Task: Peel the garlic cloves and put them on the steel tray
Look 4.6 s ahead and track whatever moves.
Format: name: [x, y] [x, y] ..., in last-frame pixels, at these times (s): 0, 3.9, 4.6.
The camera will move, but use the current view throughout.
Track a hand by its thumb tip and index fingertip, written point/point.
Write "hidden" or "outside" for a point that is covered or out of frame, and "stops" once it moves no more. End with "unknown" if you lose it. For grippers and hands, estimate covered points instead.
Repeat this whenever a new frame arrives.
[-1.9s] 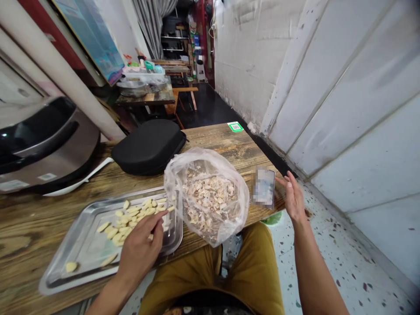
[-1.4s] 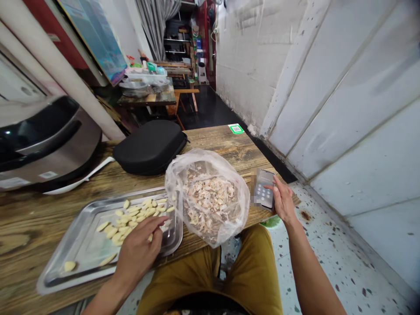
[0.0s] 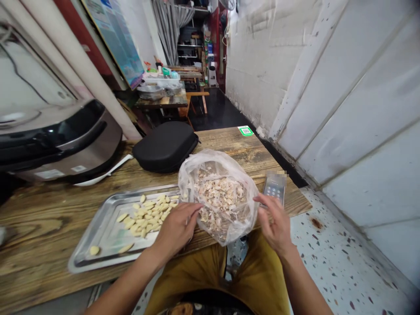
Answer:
right hand: [260, 210]/[258, 194] [281, 189]/[274, 182] [287, 190]/[278, 183]

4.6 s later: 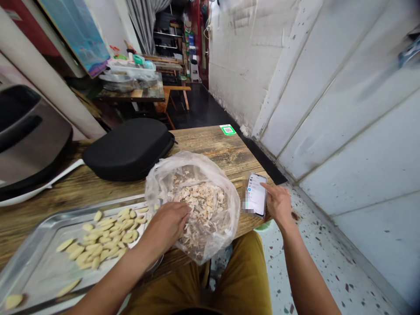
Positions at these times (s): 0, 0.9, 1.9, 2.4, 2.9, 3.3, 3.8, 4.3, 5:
garlic clove: hidden hidden hidden hidden hidden [183, 207] [194, 199] stops
left hand: [190, 214]/[192, 217] [190, 216]/[192, 217] [168, 211]/[182, 205] [169, 219]/[178, 224] [167, 221]/[177, 225] [174, 213]/[183, 214] [192, 201]/[197, 202] [192, 204]/[196, 203] [190, 204]/[196, 206]
right hand: [269, 192]/[260, 186] [267, 212]/[256, 206] [190, 206]/[187, 207] [187, 213]/[190, 215] [184, 210]/[185, 212] [187, 208]/[184, 209] [196, 204]/[193, 197] [198, 207]/[191, 199] [198, 205]/[191, 200]

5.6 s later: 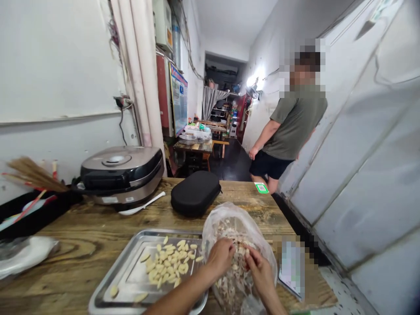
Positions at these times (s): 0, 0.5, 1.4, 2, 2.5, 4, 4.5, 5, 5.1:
garlic clove: [247, 252] [243, 250] [242, 253] [243, 252] [242, 255] [245, 257] [241, 260] [245, 253] [245, 250]
left hand: [232, 247]/[236, 250] [242, 248]/[245, 247] [236, 248]/[239, 251] [241, 251]/[245, 249] [240, 253]/[242, 257] [244, 253]/[247, 248] [243, 256]/[246, 252] [240, 246]/[241, 245] [240, 245]/[241, 244]
right hand: [247, 252]/[243, 243] [245, 255]/[243, 251] [245, 255]/[243, 250] [246, 256]/[245, 250] [245, 258]/[243, 253] [247, 262]/[245, 269] [247, 255]/[247, 261] [247, 253]/[245, 257] [249, 254]/[242, 248]

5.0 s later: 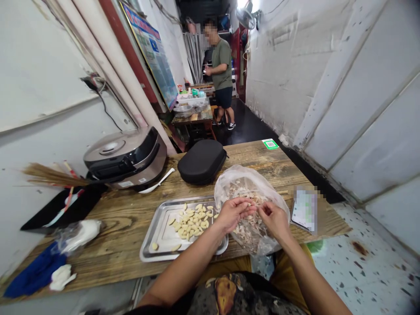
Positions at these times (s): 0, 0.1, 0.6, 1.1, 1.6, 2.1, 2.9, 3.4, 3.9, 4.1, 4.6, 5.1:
garlic clove: [257, 207] [256, 205] [249, 204] [251, 205] [253, 205] [254, 209] [255, 207] [257, 206] [253, 207] [250, 206] [254, 210] hidden
left hand: [250, 203]/[252, 202] [250, 201]/[251, 200] [250, 202]/[250, 203] [252, 203]/[250, 204] [251, 203]/[251, 203] [254, 206]/[253, 204] [253, 205]/[253, 204] [249, 201]/[247, 202] [253, 203]/[250, 207] [248, 199]/[250, 209] [255, 206]/[256, 221] [252, 213]/[254, 220]
right hand: [259, 207]/[258, 209] [261, 207]/[254, 203] [251, 206]/[248, 206] [254, 208]/[251, 205] [257, 208]/[253, 205] [257, 209]/[254, 209] [259, 207]/[255, 208] [259, 206]/[258, 218] [254, 211]/[250, 203] [255, 211]/[251, 206] [255, 212]/[253, 213] [257, 208]/[257, 215]

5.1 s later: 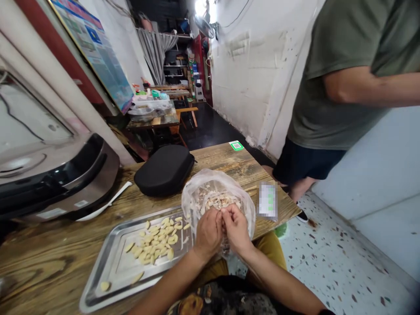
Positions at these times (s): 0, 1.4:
right hand: [223, 209]/[224, 216] [267, 225]/[268, 229]

